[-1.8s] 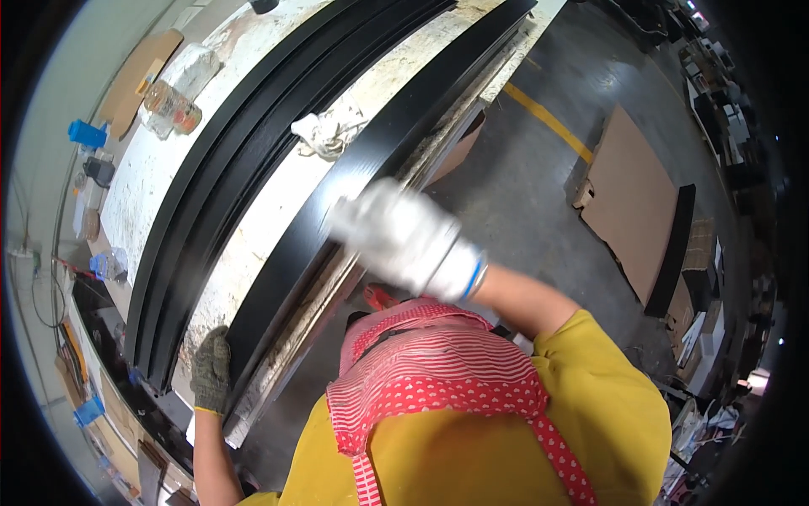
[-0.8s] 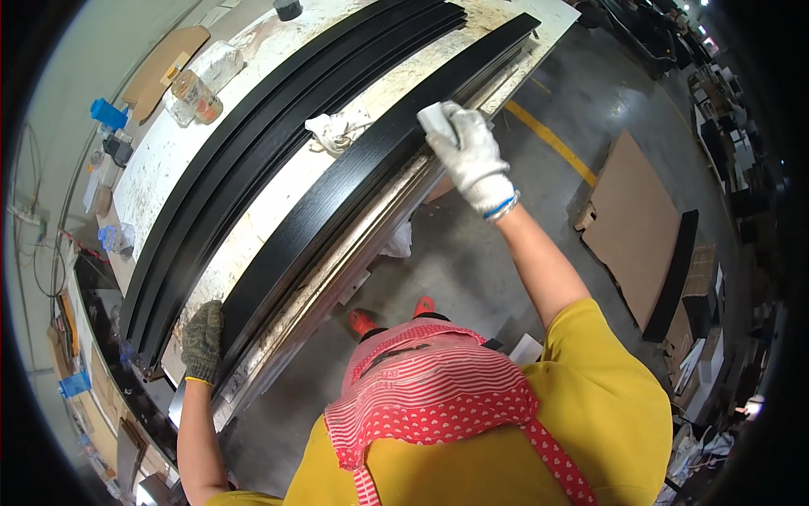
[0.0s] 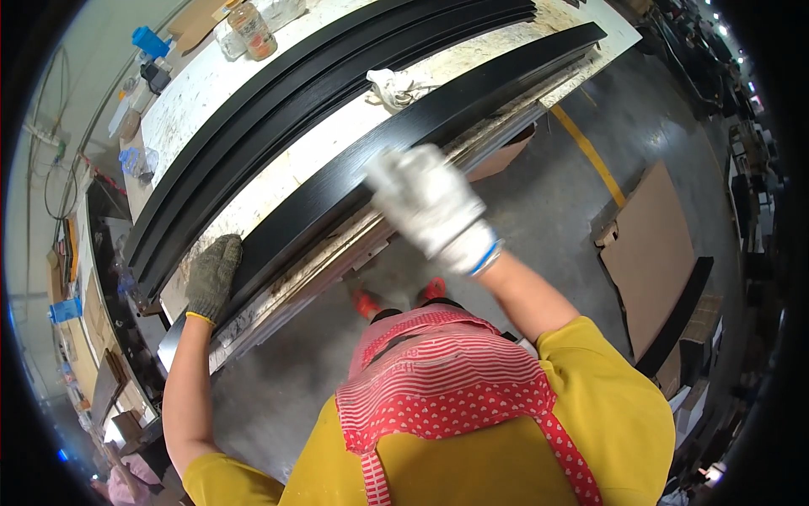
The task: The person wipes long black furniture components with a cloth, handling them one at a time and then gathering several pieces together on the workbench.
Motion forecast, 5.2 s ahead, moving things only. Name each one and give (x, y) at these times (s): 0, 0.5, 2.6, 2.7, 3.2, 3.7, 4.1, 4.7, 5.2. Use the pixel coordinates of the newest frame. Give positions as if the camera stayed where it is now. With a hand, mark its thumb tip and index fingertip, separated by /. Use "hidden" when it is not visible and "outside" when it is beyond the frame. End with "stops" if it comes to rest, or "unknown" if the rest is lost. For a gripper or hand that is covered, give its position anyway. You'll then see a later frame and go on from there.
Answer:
white sanding block: (382, 172) (357, 201) (187, 354) (188, 352) (160, 328) (168, 345) (153, 323) (176, 316) (247, 231)
left hand: (232, 252)/(232, 242) (237, 231)/(234, 212) (189, 319)/(196, 309) (189, 319)/(196, 309) (209, 372)/(202, 340) (237, 385)/(228, 356) (243, 382)/(234, 350) (235, 384)/(228, 359) (228, 358)/(220, 322)
right hand: (390, 194)/(389, 167) (358, 227)/(367, 191) (192, 377)/(190, 361) (193, 371)/(191, 356) (174, 343)/(163, 331) (167, 341)/(166, 335) (154, 331)/(155, 319) (180, 324)/(181, 313) (243, 242)/(251, 232)

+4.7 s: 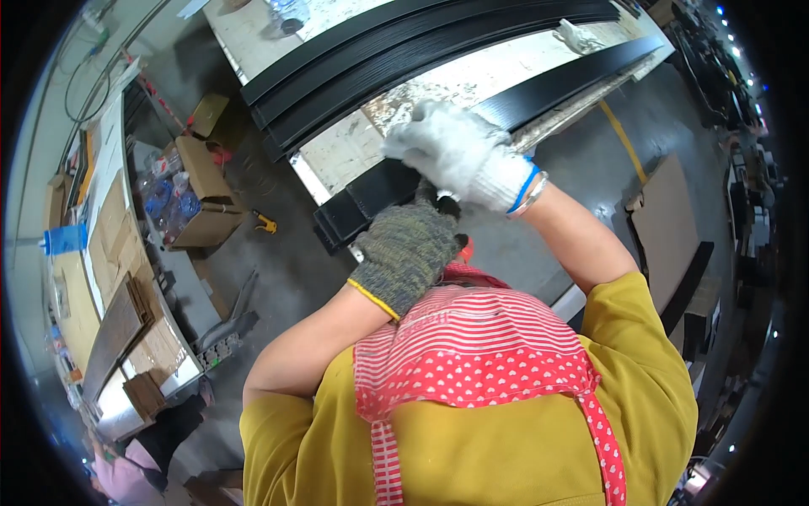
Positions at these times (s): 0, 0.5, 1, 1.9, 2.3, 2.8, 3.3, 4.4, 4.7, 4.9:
white sanding block: (397, 144) (517, 76) (594, 48) (627, 43) (632, 39) (638, 34) (640, 34) (649, 33) stops
left hand: (463, 249)/(451, 217) (480, 201)/(469, 157) (548, 124)/(527, 100) (602, 93)/(582, 80) (611, 81)/(597, 70) (626, 76)/(612, 66) (626, 77)/(611, 65) (619, 78)/(603, 67) stops
right hand: (408, 153)/(404, 143) (515, 83)/(513, 80) (590, 52)/(589, 50) (619, 39)/(619, 42) (627, 36)/(627, 40) (636, 33)/(633, 36) (640, 36)/(639, 36) (650, 33)/(647, 33) stops

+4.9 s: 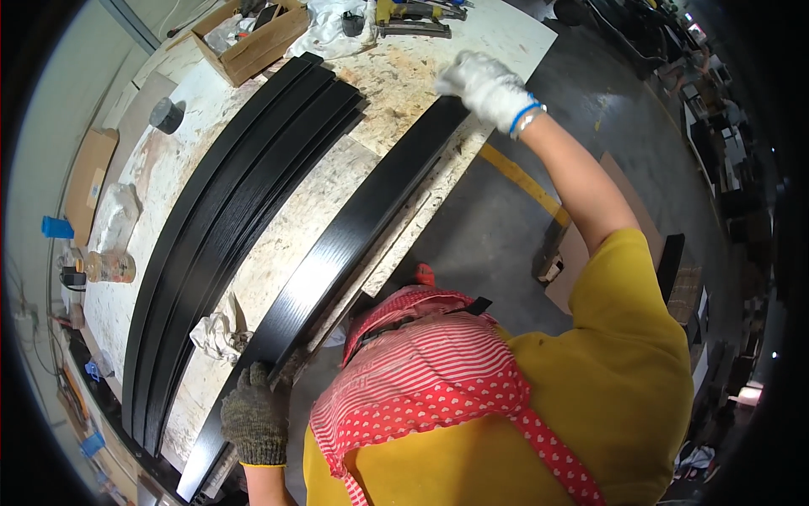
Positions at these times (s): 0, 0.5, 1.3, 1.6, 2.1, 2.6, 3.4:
white sanding block: (446, 83) (439, 86) (432, 69) (385, 93) (386, 93) (329, 138) (372, 109)
crumpled white cloth: (220, 334) (220, 334) (220, 334) (233, 325) (298, 272) (268, 304) (175, 481)
left hand: (285, 381)/(256, 372) (285, 383)/(257, 375) (223, 357)/(207, 337) (246, 332)/(234, 317) (337, 297)/(312, 266) (299, 335)/(285, 313) (189, 488)/(179, 486)
right hand: (454, 93)/(448, 85) (438, 90)/(443, 82) (437, 66)/(432, 56) (395, 88)/(388, 79) (419, 107)/(390, 93) (343, 144)/(330, 124) (372, 114)/(376, 95)

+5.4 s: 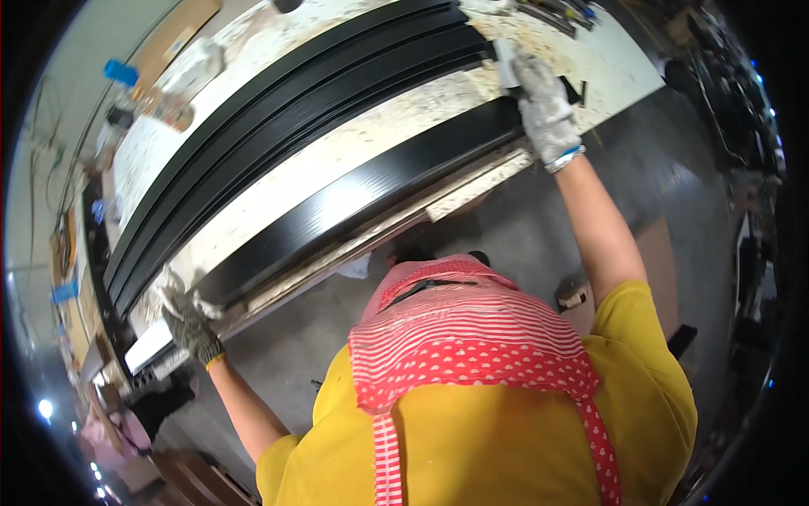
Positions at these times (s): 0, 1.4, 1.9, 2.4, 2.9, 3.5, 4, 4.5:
white sanding block: (508, 63) (559, 58) (555, 58) (549, 55) (561, 48) (558, 40) (544, 49) (583, 57)
crumpled white cloth: (181, 295) (588, 90) (249, 266) (287, 285) (238, 278) (283, 259) (296, 297) (392, 256)
long black furniture strip: (348, 196) (348, 196) (348, 196) (348, 196) (328, 206) (328, 191) (336, 200) (385, 185)
left hand: (185, 292)/(169, 288) (598, 118)/(587, 94) (230, 238)/(200, 237) (292, 255)/(267, 226) (290, 248)/(282, 240) (299, 224)/(277, 213) (286, 246)/(283, 219) (403, 206)/(364, 152)
right hand: (511, 67)/(505, 55) (569, 56)/(548, 55) (564, 60)/(550, 50) (558, 73)/(552, 45) (571, 69)/(562, 40) (569, 53)/(562, 38) (554, 50)/(545, 41) (573, 73)/(570, 61)

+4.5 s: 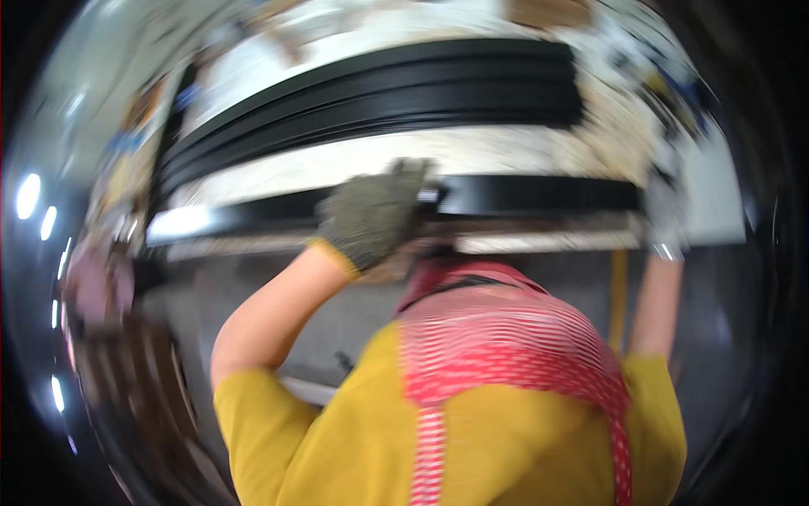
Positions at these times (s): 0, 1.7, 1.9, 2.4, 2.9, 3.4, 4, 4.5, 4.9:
white sanding block: (665, 159) (631, 229) (643, 206) (592, 218) (511, 212) (481, 219) (396, 220) (350, 216) (261, 237)
crumpled white cloth: (394, 263) (389, 241) (390, 240) (394, 247) (250, 223) (250, 213) (202, 207) (184, 212) (188, 214)
long black furniture strip: (436, 196) (386, 188) stops
left hand: (424, 226)/(412, 165) (418, 218)/(404, 167) (420, 217)/(406, 166) (423, 217)/(411, 164) (238, 195)/(226, 181) (247, 203)/(241, 189) (197, 190)/(199, 177) (173, 207)/(173, 200) (172, 209)/(172, 199)
right hand: (648, 171)/(651, 158) (636, 236)/(638, 213) (637, 227)/(646, 203) (579, 233)/(601, 208) (511, 232)/(526, 209) (479, 235)/(490, 210) (381, 243)/(390, 234) (343, 236)/(345, 219) (271, 250)/(260, 230)

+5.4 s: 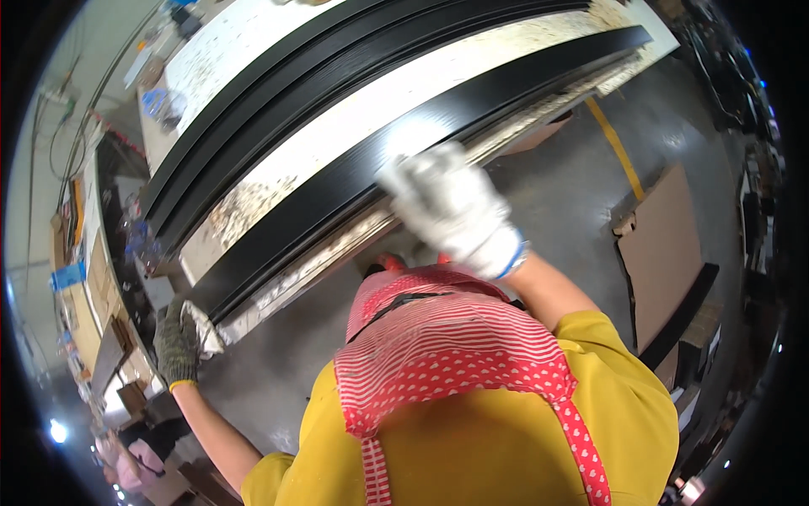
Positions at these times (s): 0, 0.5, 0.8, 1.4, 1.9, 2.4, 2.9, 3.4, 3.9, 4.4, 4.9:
white sanding block: (398, 177) (366, 192) (277, 264) (194, 343) (167, 316) (163, 272) (182, 331) (177, 306) (257, 213) (375, 106) (528, 44)
crumpled white cloth: (202, 329) (188, 340) (187, 340) (212, 359) (232, 356) (238, 348) (253, 379) (245, 379) (220, 364) (279, 258) (430, 145)
left hand: (181, 318)/(177, 298) (167, 330)/(161, 310) (176, 330)/(169, 302) (205, 351)/(201, 334) (233, 364)/(225, 339) (239, 357)/(232, 334) (247, 352)/(242, 334) (235, 346)/(226, 318) (215, 349)/(207, 323) (284, 216)/(269, 209) (450, 116)/(438, 108)
right hand: (419, 191)/(406, 161) (372, 212)/(363, 187) (294, 279)/(278, 255) (205, 356)/(197, 347) (172, 320)/(166, 309) (169, 279)/(168, 277) (184, 330)/(182, 324) (172, 309)/(179, 295) (248, 220)/(265, 204) (389, 120)/(392, 115) (535, 55)/(537, 57)

